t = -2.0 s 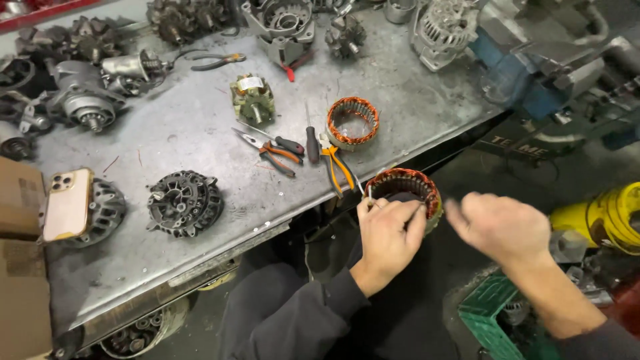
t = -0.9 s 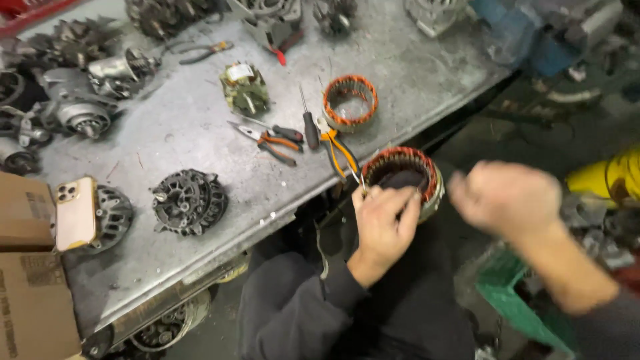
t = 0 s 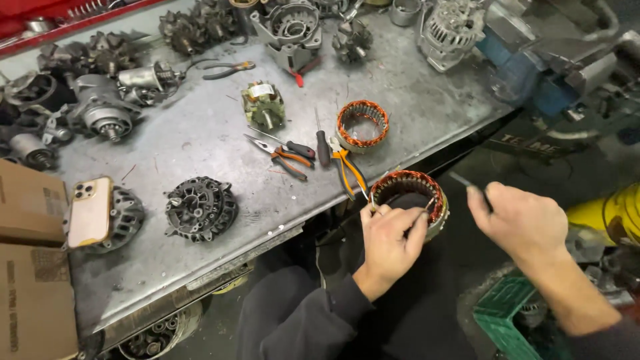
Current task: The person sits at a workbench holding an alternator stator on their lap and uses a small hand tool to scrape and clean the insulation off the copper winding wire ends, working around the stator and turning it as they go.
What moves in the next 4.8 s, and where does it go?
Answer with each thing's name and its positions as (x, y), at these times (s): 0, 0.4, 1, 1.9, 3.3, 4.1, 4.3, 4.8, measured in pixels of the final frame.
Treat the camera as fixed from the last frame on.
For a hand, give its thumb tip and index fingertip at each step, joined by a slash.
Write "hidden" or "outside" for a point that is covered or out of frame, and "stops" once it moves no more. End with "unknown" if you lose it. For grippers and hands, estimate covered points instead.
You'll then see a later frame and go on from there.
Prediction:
copper-wound stator with sleeved wire leads: (409, 203) (414, 204) (416, 205) (412, 205) (395, 205) (424, 231) (432, 230) (429, 238)
small flat gray scraper blade: (468, 184) (445, 209) (470, 189) (460, 204) hidden (452, 258) (456, 248) (481, 233)
left hand: (425, 217)/(424, 215) (431, 219)/(430, 218) (433, 217)/(431, 216) (430, 216)/(427, 213) (403, 209)/(405, 195) (426, 197)/(427, 208) (434, 194)/(433, 188) (435, 227)/(428, 222)
right hand: (468, 189)/(499, 212) (449, 212)/(483, 228) (470, 193)/(504, 218) (456, 205)/(489, 226) (420, 246)/(427, 198) (410, 267)/(430, 237) (415, 251)/(442, 229) (452, 229)/(459, 210)

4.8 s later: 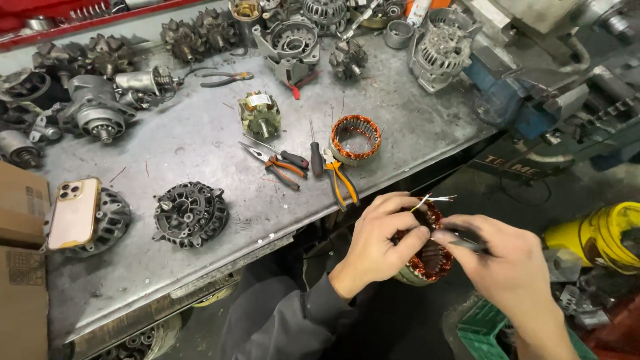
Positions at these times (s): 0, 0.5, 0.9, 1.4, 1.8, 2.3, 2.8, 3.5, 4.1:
copper-wound stator with sleeved wire leads: (419, 246) (414, 247) (429, 240) (427, 241) (425, 243) (423, 247) (432, 236) (437, 265) (427, 268)
small flat gray scraper blade: (468, 241) (460, 243) (459, 247) (463, 227) (426, 249) (415, 257) (450, 244) (477, 241) (448, 237)
left hand: (425, 235)/(418, 231) (413, 244)/(403, 234) (429, 256)/(416, 251) (410, 253)/(416, 247) (403, 256)/(412, 254) (400, 263)/(404, 257) (416, 271)/(405, 246) (450, 250)/(444, 246) (438, 264)/(437, 257)
right hand: (441, 237)/(448, 219) (428, 249)/(437, 226) (434, 249)/(448, 238) (470, 241)/(461, 238) (440, 261)/(428, 247) (428, 262)/(425, 253) (461, 254)/(457, 250) (477, 248)/(467, 246) (460, 246)/(462, 239)

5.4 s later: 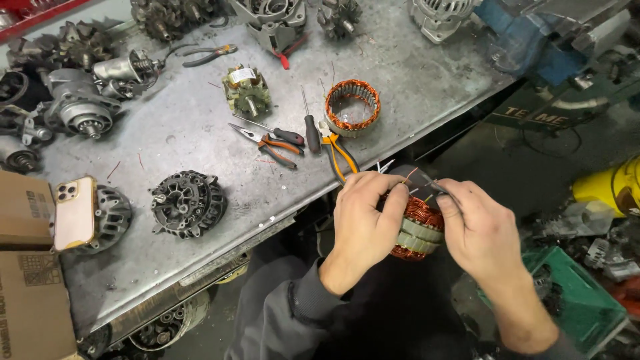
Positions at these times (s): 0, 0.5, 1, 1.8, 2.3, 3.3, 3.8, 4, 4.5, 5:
copper-wound stator with sleeved wire leads: (411, 227) (408, 230) (412, 231) (413, 229) (413, 230) (426, 220) (426, 224) stops
small flat gray scraper blade: (438, 188) (454, 158) (434, 191) (437, 175) (449, 166) (452, 198) (460, 179) (451, 196) (458, 185) (463, 180)
left hand: (400, 188)/(402, 184) (397, 197)/(400, 194) (405, 199)/(405, 196) (406, 199)/(405, 195) (405, 201)/(404, 197) (436, 221)/(434, 214) (434, 213)/(431, 207) (433, 214)/(431, 212) (428, 216)/(427, 210) (428, 215)/(426, 210)
right hand: (441, 196)/(442, 184) (459, 170)/(486, 188) (434, 193)/(472, 213) (441, 182)/(476, 203) (452, 173)/(484, 192) (455, 208)/(488, 229) (470, 189)/(502, 212) (456, 198)/(489, 219) (462, 191)/(490, 215) (465, 190)/(493, 212)

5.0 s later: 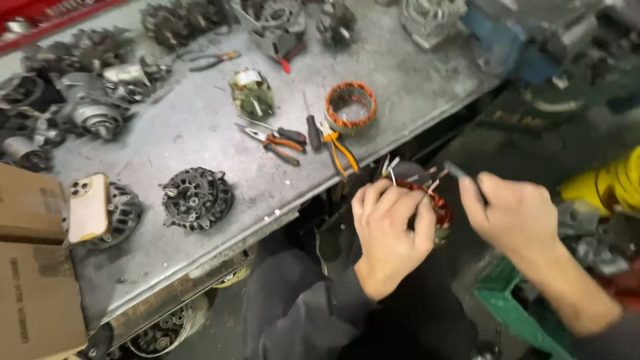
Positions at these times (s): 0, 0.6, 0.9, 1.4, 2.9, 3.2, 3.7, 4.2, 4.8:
copper-wound stator with sleeved wire leads: (422, 212) (420, 210) (420, 221) (408, 227) (409, 239) (403, 228) (411, 231) (406, 234) (408, 236)
small flat gray scraper blade: (459, 173) (444, 175) (448, 176) hidden (465, 243) (508, 233) (447, 188) (420, 182) (419, 186)
left hand: (427, 202)/(425, 197) (427, 202)/(424, 200) (419, 199)/(417, 196) (406, 204)/(414, 194) (407, 198)/(410, 189) (408, 196)/(409, 186) (410, 181)/(411, 175) (409, 191)/(410, 187) (410, 193)/(412, 189)
right hand: (462, 182)/(489, 202) (448, 192)/(475, 208) (454, 183)/(477, 200) (403, 257)/(434, 208) (440, 270)/(451, 242) (472, 239)/(469, 222) (423, 224)/(435, 209) (429, 187)/(434, 176) (428, 186)/(461, 195)

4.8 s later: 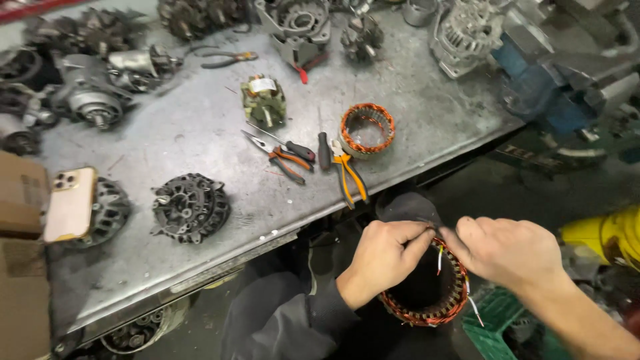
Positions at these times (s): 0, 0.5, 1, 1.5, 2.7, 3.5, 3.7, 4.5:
copper-wound stator with sleeved wire leads: (424, 281) (424, 281) (425, 281) (420, 275) (407, 280) (405, 279) (407, 278) (405, 286)
small flat gray scraper blade: (439, 225) (449, 213) (456, 200) (457, 202) (414, 220) (415, 223) stops
left hand: (431, 234)/(432, 230) (433, 236)/(432, 234) (430, 236)/(432, 231) (422, 230)/(424, 222) (400, 233)/(409, 230) (402, 237)/(409, 234) (405, 239)/(409, 231) (405, 250)/(410, 241)
right hand: (448, 226)/(484, 242) (456, 221)/(490, 238) (464, 209)/(496, 223) (463, 207)/(494, 221) (430, 229)/(419, 216) (428, 218)/(438, 224) (423, 224)/(431, 230) (427, 239)/(419, 229)

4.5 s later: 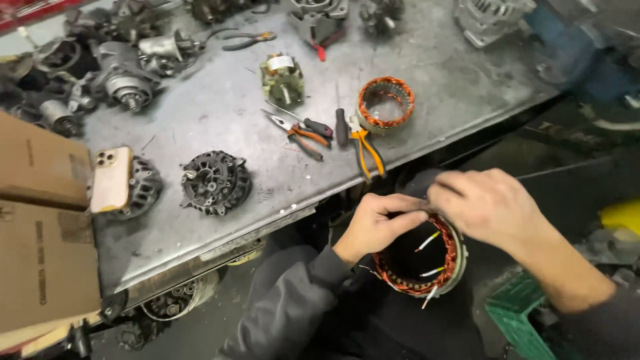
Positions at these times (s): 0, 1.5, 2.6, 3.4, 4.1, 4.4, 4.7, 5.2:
small flat gray scraper blade: (431, 193) (448, 194) (444, 190) (454, 195) (447, 199) (475, 193) (476, 220) (426, 192)
left hand: (420, 217)/(426, 208) (429, 211)/(429, 204) (428, 208)/(430, 199) (433, 217)/(434, 208) (433, 210)/(433, 200) (424, 206)/(431, 194) (420, 205)/(425, 192) (414, 215)/(420, 207)
right hand: (443, 206)/(435, 195) (454, 196)/(488, 206) (450, 196)/(485, 207) (456, 198)/(492, 213) (455, 199)/(491, 212) (478, 198)/(498, 211) (480, 229)/(474, 225) (432, 207)/(430, 195)

